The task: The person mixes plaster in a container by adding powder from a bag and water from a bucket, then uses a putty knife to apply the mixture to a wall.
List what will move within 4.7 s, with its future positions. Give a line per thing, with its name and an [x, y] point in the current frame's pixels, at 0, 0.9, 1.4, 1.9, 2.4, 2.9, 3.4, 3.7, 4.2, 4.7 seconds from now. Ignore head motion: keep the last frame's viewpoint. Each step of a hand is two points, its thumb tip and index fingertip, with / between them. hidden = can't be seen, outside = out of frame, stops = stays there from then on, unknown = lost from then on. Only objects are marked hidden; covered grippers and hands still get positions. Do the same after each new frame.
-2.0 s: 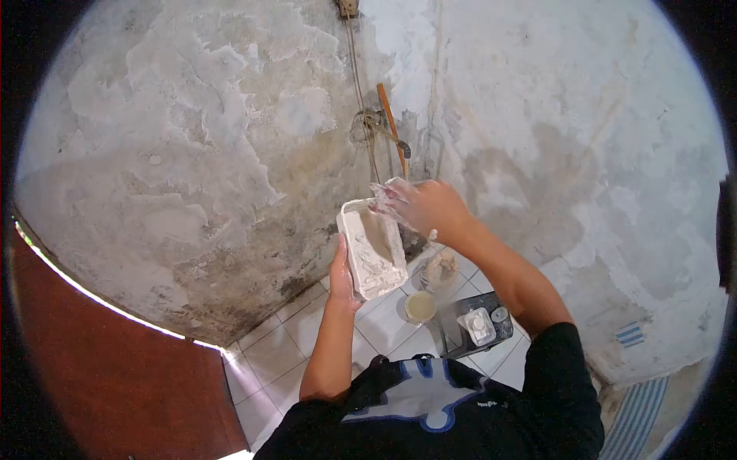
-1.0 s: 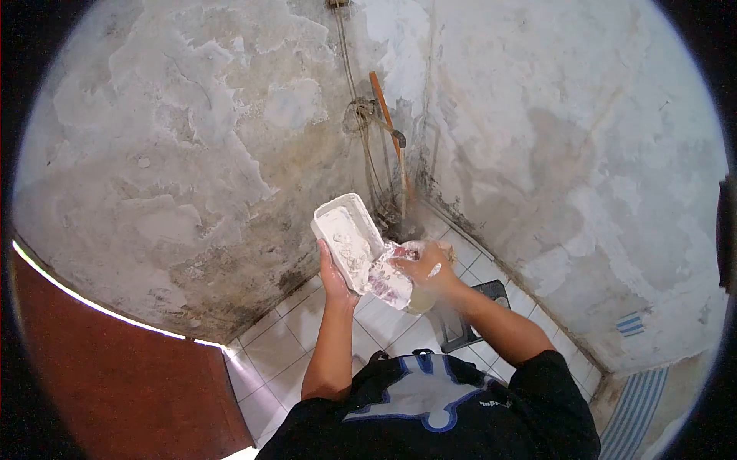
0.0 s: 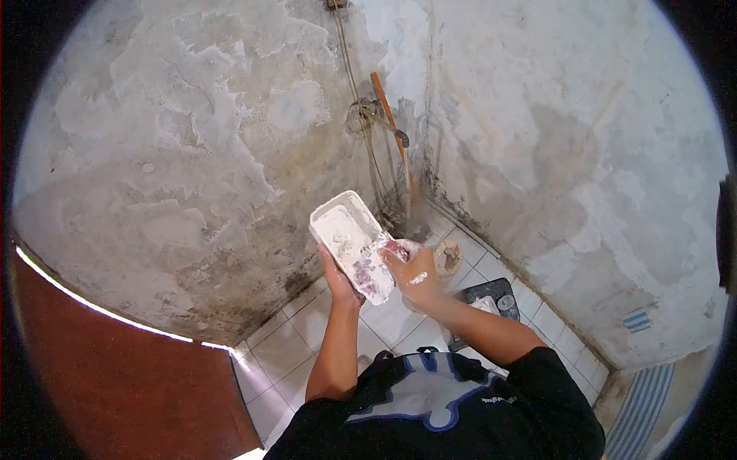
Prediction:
white rectangular plaster container: [349, 239] [340, 247] [340, 251] [348, 253] [356, 250] [365, 245] [366, 244] [367, 241] [353, 242] [352, 242]
plaster-covered putty knife: [377, 271] [366, 269] [376, 269] [379, 234] [388, 237] [384, 237] [387, 231] [370, 240] [388, 227] [394, 256]
left hand: [319, 246]/[343, 227] [312, 252]/[332, 231] [310, 252]/[328, 232] [314, 251]/[337, 233] [323, 248]/[349, 232] [338, 242]/[362, 227] [333, 242]/[361, 225] [336, 240]/[363, 224] [316, 242]/[341, 222] [326, 241]/[346, 226]
right hand: [384, 251]/[389, 258] [384, 285]/[370, 281] [409, 280]/[398, 275] [398, 224]/[402, 215] [389, 244]/[400, 232] [379, 241]/[388, 241] [384, 237]/[392, 232] [373, 250]/[381, 243] [401, 235]/[411, 234] [400, 265]/[405, 273]

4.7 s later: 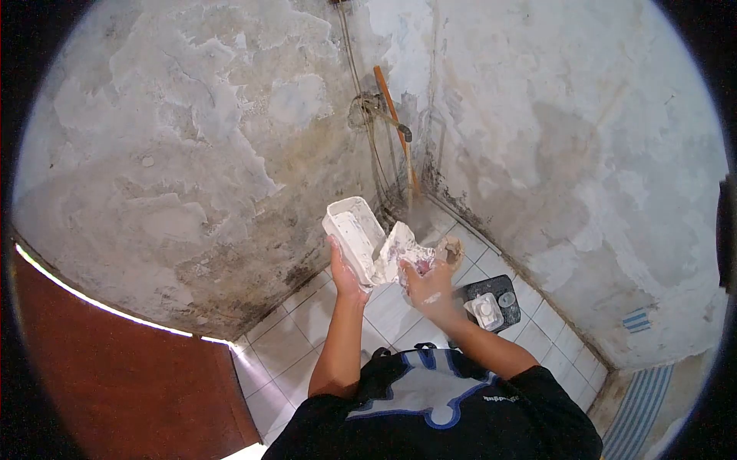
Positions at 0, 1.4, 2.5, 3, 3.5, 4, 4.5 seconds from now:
white rectangular plaster container: [356, 239] [347, 244] [364, 245] [354, 236] [337, 236] [367, 239] [360, 239]
plaster-covered putty knife: [398, 254] [383, 276] [419, 237] [408, 226] [395, 261] [392, 209] [400, 260]
left hand: [329, 238]/[349, 222] [314, 242]/[333, 226] [330, 245]/[355, 224] [321, 238]/[340, 218] [306, 240]/[322, 220] [336, 231]/[360, 220] [330, 232]/[356, 217]
right hand: [404, 263]/[409, 272] [415, 288]/[394, 273] [425, 226]/[419, 228] [425, 246]/[422, 233] [424, 281]/[413, 268] [398, 210]/[399, 197] [395, 243]/[400, 237]

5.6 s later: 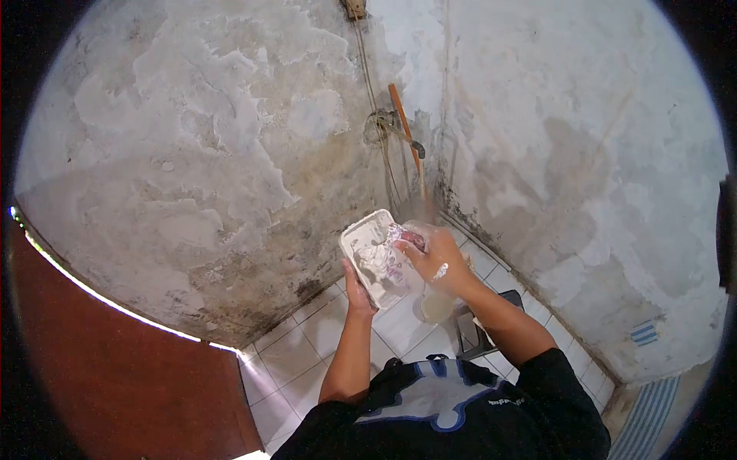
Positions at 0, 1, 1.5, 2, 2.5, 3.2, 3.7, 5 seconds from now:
white rectangular plaster container: [377, 258] [366, 251] [370, 253] [368, 245] [365, 246] [373, 250] [354, 254] [244, 279]
plaster-covered putty knife: [394, 255] [395, 269] [393, 242] [388, 233] [374, 250] [406, 244] [382, 267] [264, 296]
left hand: [341, 259]/[363, 240] [336, 250]/[356, 234] [337, 253]/[361, 236] [340, 249]/[363, 229] [336, 248]/[361, 231] [339, 247]/[361, 231] [324, 255]/[345, 239] [224, 287]/[232, 272]
right hand: [400, 243]/[402, 236] [414, 273]/[409, 269] [402, 238]/[405, 226] [391, 241]/[395, 230] [385, 258]/[382, 245] [410, 251]/[414, 246] [381, 272]/[382, 278] [284, 295]/[262, 290]

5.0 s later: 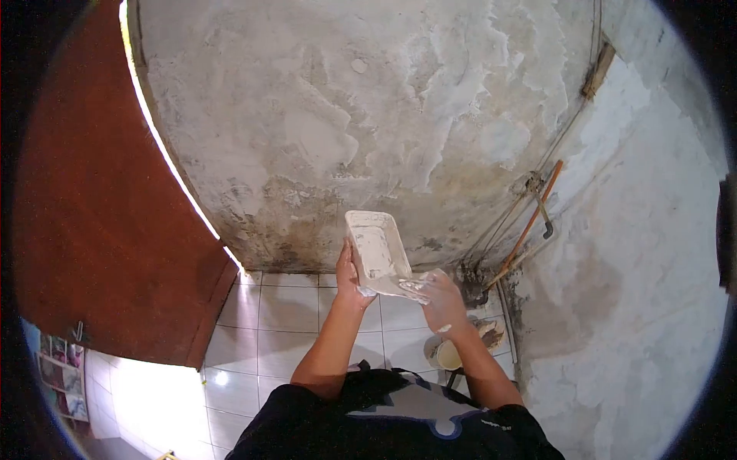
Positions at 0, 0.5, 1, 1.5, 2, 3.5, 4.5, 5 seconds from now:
white rectangular plaster container: [378, 248] [381, 247] [398, 260] [408, 265] [409, 257] [425, 269] [365, 193] [374, 170]
plaster-covered putty knife: [402, 287] [421, 291] [422, 256] [440, 258] [470, 254] [472, 249] [390, 243] [426, 187]
left hand: [347, 240]/[366, 231] [353, 235]/[375, 227] [367, 242]/[394, 232] [378, 248]/[404, 239] [377, 244]/[399, 234] [398, 245]/[425, 246] [343, 186]/[354, 184] [353, 152]/[366, 155]
right hand: [424, 300]/[409, 282] [446, 307]/[438, 293] [439, 249]/[442, 258] [457, 249]/[451, 255] [480, 275]/[485, 259] [474, 263]/[484, 234] [399, 228]/[391, 235] [440, 188]/[433, 187]

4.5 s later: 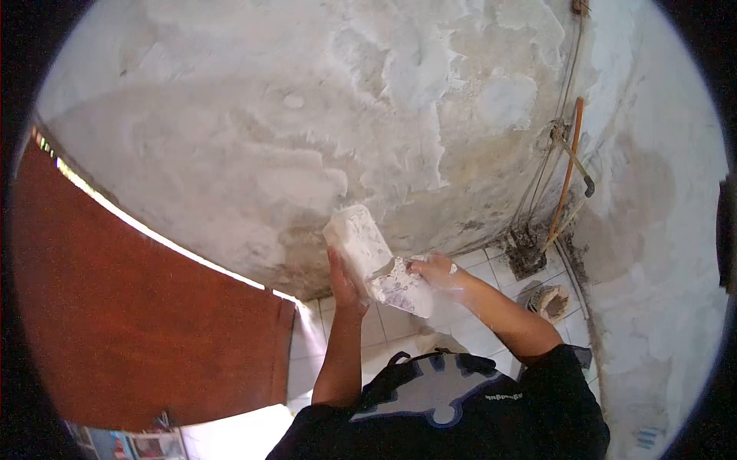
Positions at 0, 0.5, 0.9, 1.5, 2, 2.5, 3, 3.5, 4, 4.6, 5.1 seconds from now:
white rectangular plaster container: [358, 245] [362, 210] [358, 190] [317, 162] [287, 161] [283, 163] [279, 146] [280, 152] [268, 153] [274, 146] [268, 127]
plaster-covered putty knife: [402, 287] [431, 200] [479, 172] [464, 70] [417, 92] [368, 95] [376, 97] [398, 44] [449, 22] [426, 36] [357, 57]
left hand: [328, 252]/[345, 235] [329, 204]/[349, 194] [323, 181]/[346, 170] [279, 155]/[307, 140] [249, 156]/[275, 141] [246, 157]/[274, 143] [241, 140]/[269, 126] [245, 141]/[271, 126] [229, 159]/[252, 137] [231, 150]/[259, 129] [218, 132]/[250, 113]
right hand: [406, 270]/[402, 275] [447, 196]/[440, 195] [487, 171]/[482, 168] [458, 86]/[462, 72] [423, 99]/[425, 97] [377, 111]/[376, 99] [375, 123]/[373, 110] [387, 78]/[390, 67] [440, 51]/[444, 44] [436, 74]/[433, 57] [360, 86]/[355, 75]

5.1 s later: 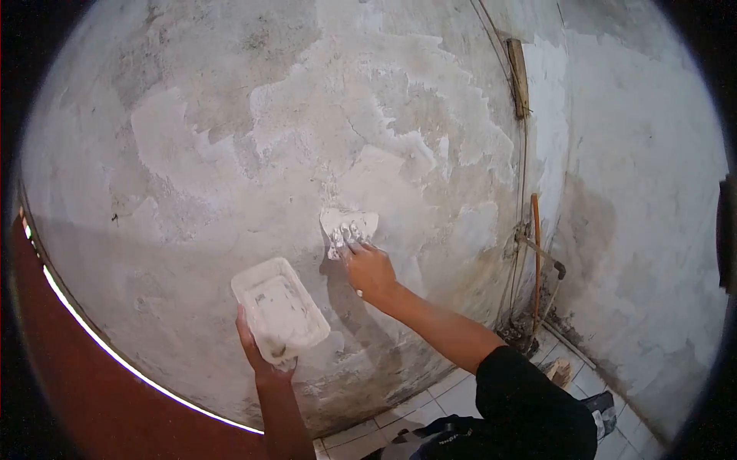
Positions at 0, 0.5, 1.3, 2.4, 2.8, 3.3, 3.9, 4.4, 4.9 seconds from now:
white rectangular plaster container: [280, 309] [252, 285] [238, 270] [244, 274] [243, 274] [242, 274] [242, 275] [243, 274] hidden
plaster-covered putty knife: [347, 230] [380, 162] [359, 245] [364, 223] [446, 191] [325, 243] [370, 265] [408, 161] [407, 215]
left hand: [234, 315]/[257, 292] [205, 281]/[233, 257] [187, 268]/[216, 242] [197, 269]/[223, 246] unknown
right hand: [353, 259]/[346, 248] [382, 198]/[379, 185] [366, 273]/[358, 255] [369, 261]/[358, 241] [439, 206]/[444, 201] [345, 268]/[341, 259] [378, 288]/[372, 278] [416, 189]/[412, 181] [422, 247]/[418, 236]

